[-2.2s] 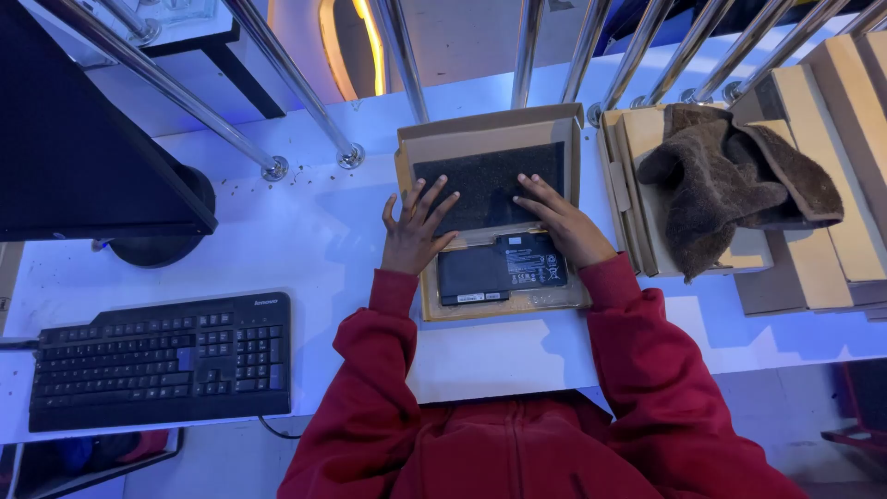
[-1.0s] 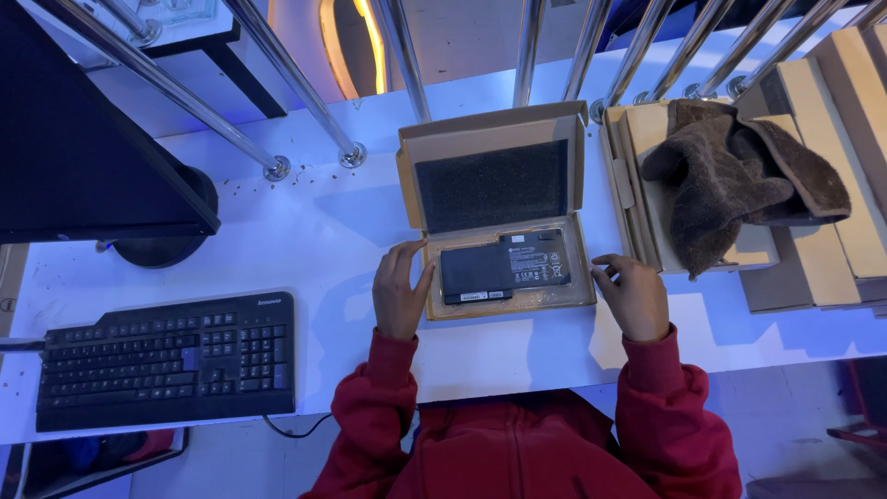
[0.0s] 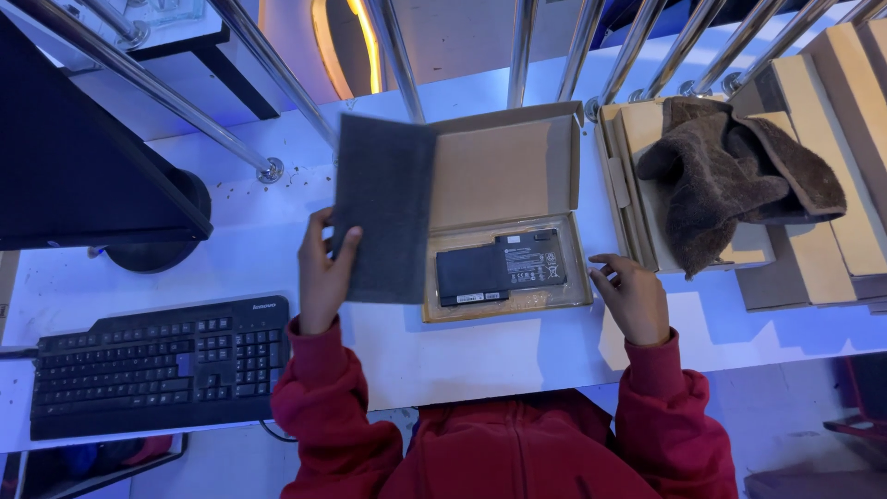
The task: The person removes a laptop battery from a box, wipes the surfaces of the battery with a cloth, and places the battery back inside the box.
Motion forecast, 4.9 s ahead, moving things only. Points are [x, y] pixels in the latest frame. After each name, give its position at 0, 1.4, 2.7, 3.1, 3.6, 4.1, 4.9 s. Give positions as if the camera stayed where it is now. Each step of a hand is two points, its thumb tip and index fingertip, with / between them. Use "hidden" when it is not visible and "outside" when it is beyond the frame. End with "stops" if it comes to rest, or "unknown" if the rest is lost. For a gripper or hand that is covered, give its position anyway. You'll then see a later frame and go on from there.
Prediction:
black foam sheet: [384, 209] [330, 259] stops
left hand: [354, 229]/[342, 211] [443, 284]/[428, 272] [455, 304]/[434, 260] [451, 304]/[434, 260] [445, 306]/[422, 274] [454, 316]/[422, 266] [444, 264]/[451, 247]
right hand: [595, 272]/[593, 262] [551, 292]/[566, 265] [559, 283]/[569, 250] [559, 282]/[562, 250] [550, 280]/[553, 253] [502, 253]/[502, 234] [510, 234]/[508, 225]

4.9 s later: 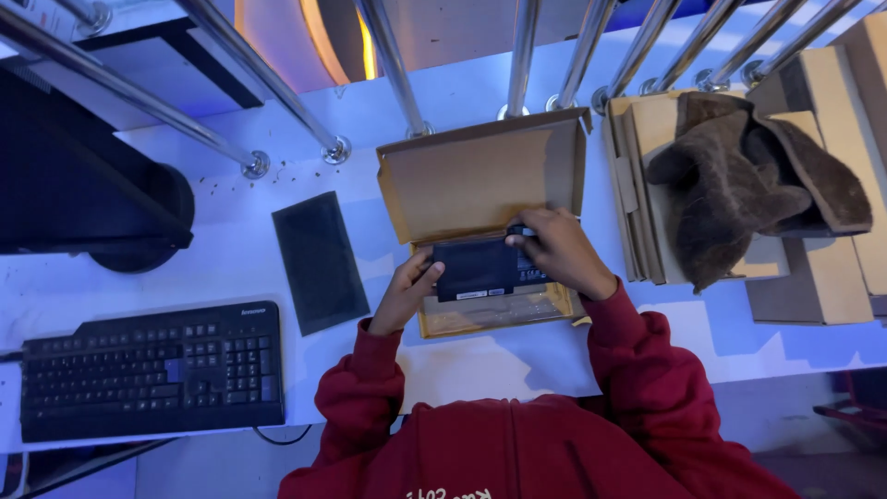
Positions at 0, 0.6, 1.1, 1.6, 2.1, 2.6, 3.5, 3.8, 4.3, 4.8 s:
black laptop battery: [491, 266] [483, 243] [501, 223] [498, 215] [505, 234] [470, 268] [505, 241] [504, 240] [502, 236] [482, 255]
brown fluffy cloth: [741, 183] [741, 183] [741, 183] [741, 183] [741, 183] [741, 183] [741, 183] [748, 176] [751, 199] [541, 217]
left hand: [440, 267]/[448, 248] [416, 250]/[423, 237] [428, 260]/[423, 220] [439, 256]/[422, 213] [444, 272]/[432, 226] [421, 264]/[500, 248] [507, 298]/[475, 229] [508, 288]/[471, 228] [498, 281]/[462, 221] [503, 289]/[470, 222]
right hand: [510, 239]/[508, 229] [552, 248]/[549, 208] [574, 241]/[581, 203] [572, 228]/[570, 200] [567, 234]/[562, 209] [526, 243]/[520, 219] [651, 203]/[650, 180] [680, 218]/[718, 166] [769, 225]/[816, 233] [505, 255]/[481, 243]

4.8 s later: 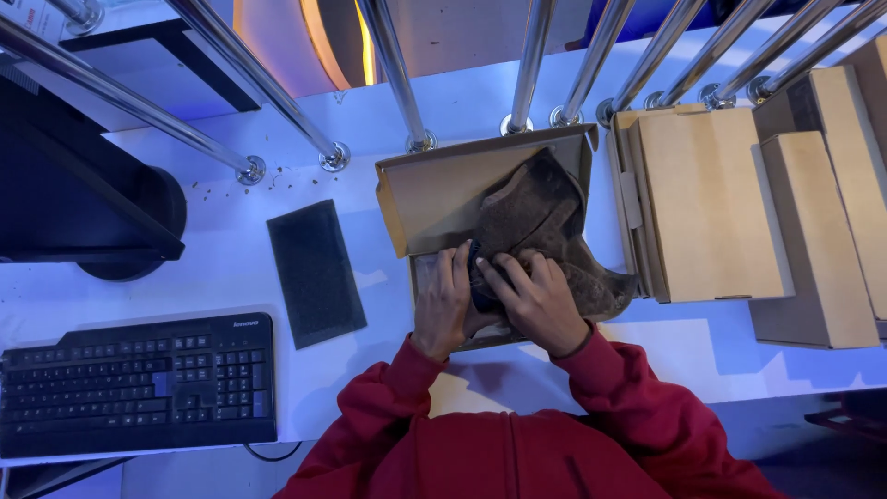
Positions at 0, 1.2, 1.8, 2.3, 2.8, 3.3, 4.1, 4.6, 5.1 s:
black laptop battery: [482, 274] [449, 294] [452, 263] [468, 259] [462, 256] [455, 253] [462, 258] [479, 270] [485, 286]
brown fluffy cloth: [543, 238] [490, 264] [513, 263] [558, 227] [559, 259] [548, 287] [557, 286] [611, 227] [558, 232]
left hand: [503, 309]/[471, 241] [439, 265]/[487, 242] [445, 262]/[479, 245] [438, 276]/[463, 252] [432, 277]/[459, 254] [424, 280]/[451, 252] [429, 280]/[457, 256] [455, 281]/[489, 256] [465, 307]/[487, 272]
right hand: [507, 277]/[482, 264] [497, 321]/[473, 302] [482, 318]/[464, 310] [556, 280]/[529, 247] [538, 297]/[507, 281] [519, 334]/[497, 327] [530, 333]/[506, 326] [592, 272]/[559, 230] [549, 278]/[512, 237]

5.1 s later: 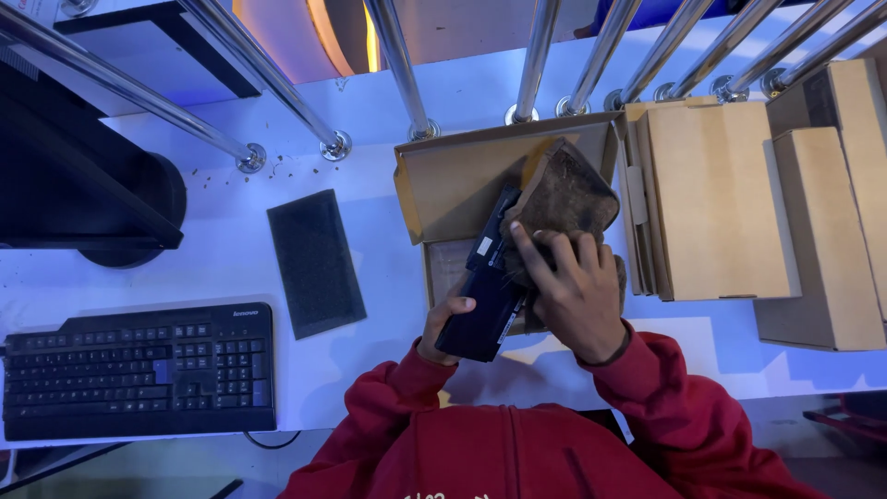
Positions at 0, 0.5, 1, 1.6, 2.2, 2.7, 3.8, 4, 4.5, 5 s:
black laptop battery: [488, 276] [489, 280] [468, 259] [460, 261] [505, 302] [562, 255] [519, 284] stops
brown fluffy cloth: [565, 222] [569, 227] [524, 304] [815, 207] [760, 200] stops
left hand: [468, 296]/[491, 261] [490, 294]/[515, 284] [434, 276]/[473, 255] [423, 268]/[466, 245] [431, 265]/[512, 269] [417, 249]/[457, 238] [475, 321]/[473, 263] [478, 319]/[478, 263] [478, 323]/[482, 269] [477, 323]/[484, 270]
right hand: [554, 269]/[518, 227] [549, 275]/[515, 233] [505, 371]/[460, 329] [772, 251]/[724, 230] [576, 249]/[552, 233] [669, 223]/[647, 240] [586, 258]/[570, 264] [585, 266]/[586, 268] [581, 281]/[591, 277] [581, 297]/[582, 275]

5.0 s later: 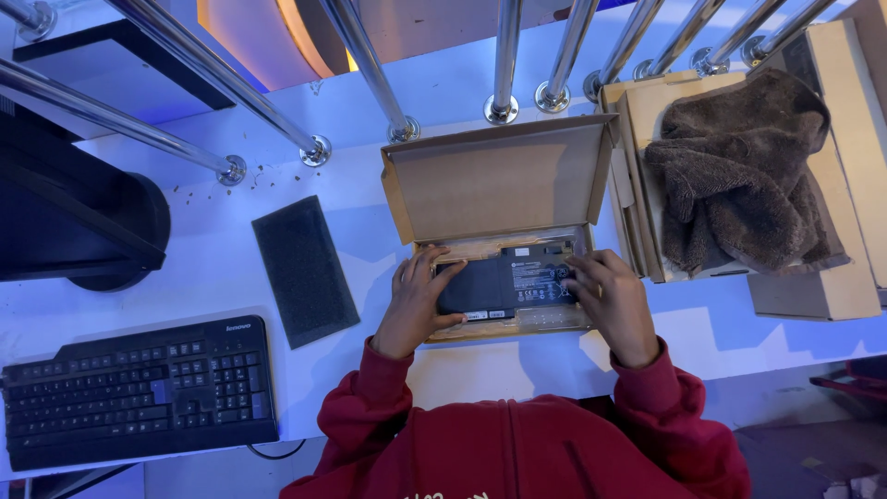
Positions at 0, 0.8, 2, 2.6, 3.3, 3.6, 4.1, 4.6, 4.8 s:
brown cardboard box with hinged lid: [500, 231] [469, 206] stops
black foam sheet: [305, 272] [302, 265] [417, 274] [476, 242] [474, 244] [472, 244] [470, 246] [489, 269] [489, 269]
black laptop battery: [504, 280] [480, 256] [507, 244] hidden hidden hidden hidden hidden hidden
left hand: [466, 317]/[468, 263] [344, 260]/[279, 251] [427, 309]/[403, 269] [489, 252]/[492, 220] [472, 307]/[478, 235] [475, 307]/[478, 234] [477, 309]/[480, 233] [379, 211]/[340, 185] [379, 209]/[351, 189]
right hand: [567, 283]/[566, 261] [534, 301]/[510, 271] [586, 284]/[563, 236] [551, 259]/[563, 226] [548, 261]/[554, 263] [539, 272]/[540, 259] [531, 273]/[528, 257] [552, 186]/[573, 151] [559, 180]/[561, 158]

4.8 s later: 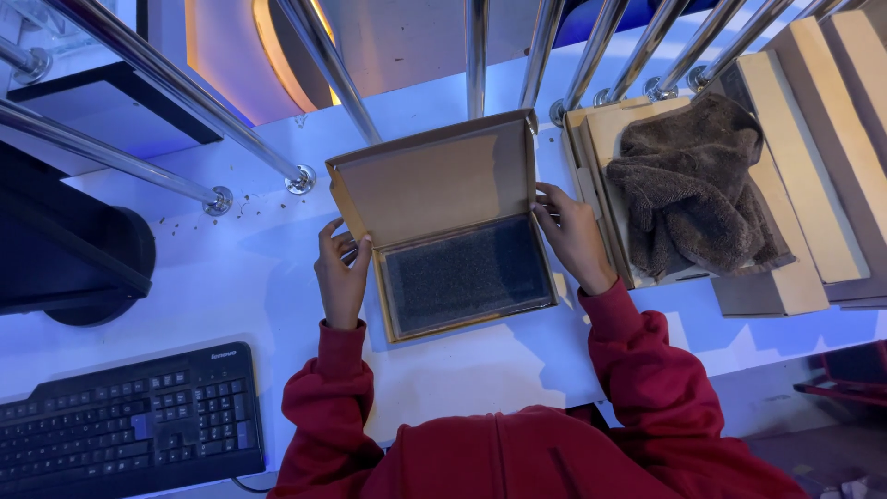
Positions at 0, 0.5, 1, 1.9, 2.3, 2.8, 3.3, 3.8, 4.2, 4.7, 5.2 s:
brown cardboard box with hinged lid: [448, 230] [453, 242] [465, 273] [466, 284] [463, 290] [463, 287] [466, 281] [460, 256] stops
left hand: [367, 238]/[341, 219] [391, 251]/[350, 224] [391, 288]/[376, 271] [372, 345]/[368, 316] [385, 368]/[377, 328] [393, 353]/[380, 330] [361, 328]/[358, 306] [384, 298]/[355, 258] [377, 274]/[356, 247] [374, 265]/[341, 234] [365, 268]/[346, 236]
right hand: [536, 204]/[537, 184] [537, 214]/[536, 205] [542, 257]/[541, 236] [574, 297]/[560, 271] [570, 321]/[555, 290] [557, 320]/[552, 296] [568, 287]/[561, 267] [546, 245]/[546, 210] [557, 209]/[553, 206] [558, 203]/[557, 213] [563, 233]/[552, 224]

